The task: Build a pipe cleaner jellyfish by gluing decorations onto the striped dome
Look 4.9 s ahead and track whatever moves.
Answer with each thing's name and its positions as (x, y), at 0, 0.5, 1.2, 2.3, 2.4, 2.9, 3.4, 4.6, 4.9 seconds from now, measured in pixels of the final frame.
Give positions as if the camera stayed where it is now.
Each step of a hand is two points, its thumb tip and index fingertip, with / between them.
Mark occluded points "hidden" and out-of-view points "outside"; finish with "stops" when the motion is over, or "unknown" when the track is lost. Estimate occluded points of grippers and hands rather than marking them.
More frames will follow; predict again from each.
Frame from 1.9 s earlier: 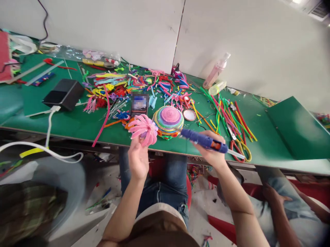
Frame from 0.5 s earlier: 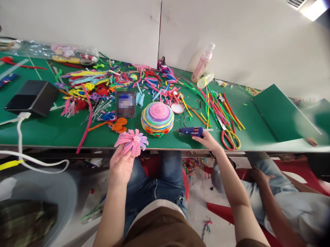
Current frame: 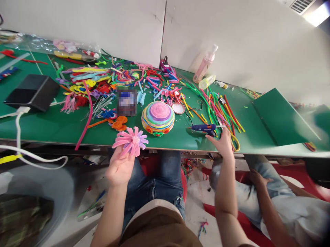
pink and purple pipe cleaner flower: (131, 141) (130, 144) (142, 131) (149, 120) (150, 122) (170, 125) (176, 127) (179, 104) (179, 105)
rainbow striped pipe cleaner dome: (158, 118) (154, 120) (152, 120) (140, 121) (138, 121) (143, 124) (144, 125) (158, 123) (157, 122)
left hand: (128, 154)/(130, 139) (134, 148)/(130, 141) (143, 136)/(144, 129) (142, 126)/(140, 115) (147, 129)/(141, 117) (162, 137)/(158, 126) (168, 144)/(166, 130) (149, 134)/(152, 132) (175, 129)/(171, 118)
right hand: (206, 134)/(218, 124) (158, 125)/(162, 105) (153, 128)/(160, 108) (164, 116)/(163, 109) (171, 117)/(170, 109) (165, 132)/(166, 115) (171, 135)/(174, 117) (178, 104)/(175, 100) (177, 105)/(176, 102)

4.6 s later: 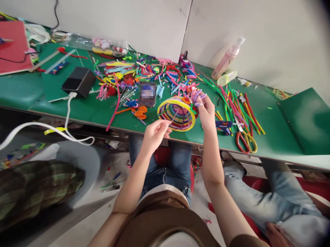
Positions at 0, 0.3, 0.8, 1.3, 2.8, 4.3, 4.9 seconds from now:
pink and purple pipe cleaner flower: (198, 97) (198, 98) (195, 106) (179, 114) (179, 121) (181, 121) (182, 110)
rainbow striped pipe cleaner dome: (176, 113) (176, 112) (178, 112) (181, 115) (180, 117) (182, 106) (183, 100)
left hand: (169, 122)/(171, 121) (193, 121)/(189, 110) (194, 117)/(185, 111) (180, 127)/(176, 119) (176, 130)/(176, 124) (176, 126)/(174, 120) (173, 115)/(174, 114)
right hand: (197, 97)/(194, 94) (197, 98)/(195, 95) (201, 109)/(198, 98) (182, 126)/(179, 115) (185, 126)/(176, 125) unknown

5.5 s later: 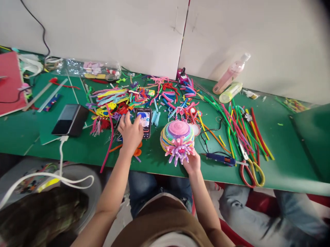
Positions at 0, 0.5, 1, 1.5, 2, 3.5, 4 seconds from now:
pink and purple pipe cleaner flower: (179, 151) (174, 155) (174, 156) (175, 156) (171, 146) (174, 152) (172, 154)
left hand: (141, 125)/(141, 117) (177, 140)/(184, 132) (178, 139)/(184, 132) (177, 136)/(183, 129) (173, 148)/(178, 132) (172, 148)/(174, 129) (171, 148)/(172, 131)
right hand: (189, 147)/(190, 150) (186, 147)/(185, 145) (185, 147)/(184, 144) (185, 146)/(184, 144) (185, 141)/(182, 138) (184, 145)/(182, 143) (183, 146)/(181, 145)

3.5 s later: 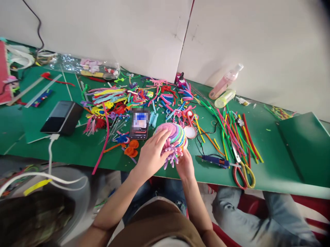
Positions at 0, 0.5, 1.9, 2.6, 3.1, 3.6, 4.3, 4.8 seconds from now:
pink and purple pipe cleaner flower: (172, 154) (169, 156) (172, 151) (171, 146) (170, 152) (171, 160) stops
left hand: (170, 149)/(173, 130) (169, 150)/(171, 133) (170, 149)/(171, 128) (152, 153)/(152, 147) (156, 152)/(156, 149) (167, 156)/(176, 151) (170, 154)/(174, 156) (170, 155)/(173, 157)

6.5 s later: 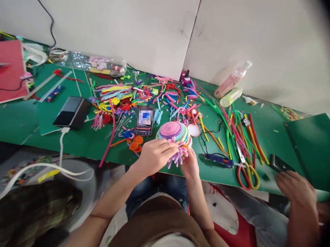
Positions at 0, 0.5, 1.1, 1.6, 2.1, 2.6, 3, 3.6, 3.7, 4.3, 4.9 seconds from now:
pink and purple pipe cleaner flower: (177, 154) (177, 152) (175, 150) (177, 146) (177, 147) (179, 152) (173, 153) stops
left hand: (175, 150)/(178, 151) (169, 150)/(175, 145) (161, 149)/(158, 151) (168, 147)/(165, 151) (164, 149)/(161, 157) (179, 142)/(182, 131) (174, 139)/(177, 139) (177, 143)/(180, 145) (177, 144)/(180, 147) (177, 143)/(179, 145) (170, 144)/(176, 138)

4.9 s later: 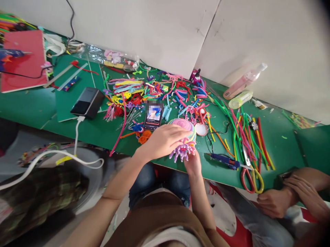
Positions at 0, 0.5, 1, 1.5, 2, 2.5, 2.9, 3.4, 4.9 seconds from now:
blue hot glue gun: (225, 161) (225, 161) (225, 161) (225, 161) (225, 161) (225, 161) (225, 161) (225, 161) (214, 163)
pink and purple pipe cleaner flower: (182, 151) (181, 153) (180, 156) (176, 149) (176, 146) (177, 148) (179, 151) (178, 157) (185, 159)
rainbow striped pipe cleaner dome: (182, 132) (179, 137) (178, 137) (176, 133) (178, 132) (179, 132) (179, 134) (176, 138) (182, 139)
small blue pipe cleaner bow: (136, 127) (136, 128) (135, 127) (145, 126) (174, 129) (178, 133) (179, 137) hidden (184, 138)
left hand: (181, 140)/(187, 135) (139, 129)/(137, 126) (137, 127)/(137, 123) (149, 128)/(144, 120) (173, 131)/(177, 127) (176, 133)/(180, 131) (178, 139)/(182, 137) (152, 114)/(154, 111) (183, 141)/(180, 138)
right hand: (190, 146)/(187, 145) (191, 147)/(190, 148) (191, 146)/(193, 142) (190, 143)/(191, 140) (191, 141)/(192, 138) (191, 141)/(192, 138) (191, 144)/(192, 142) (189, 148)/(190, 145) (202, 164)/(203, 164)

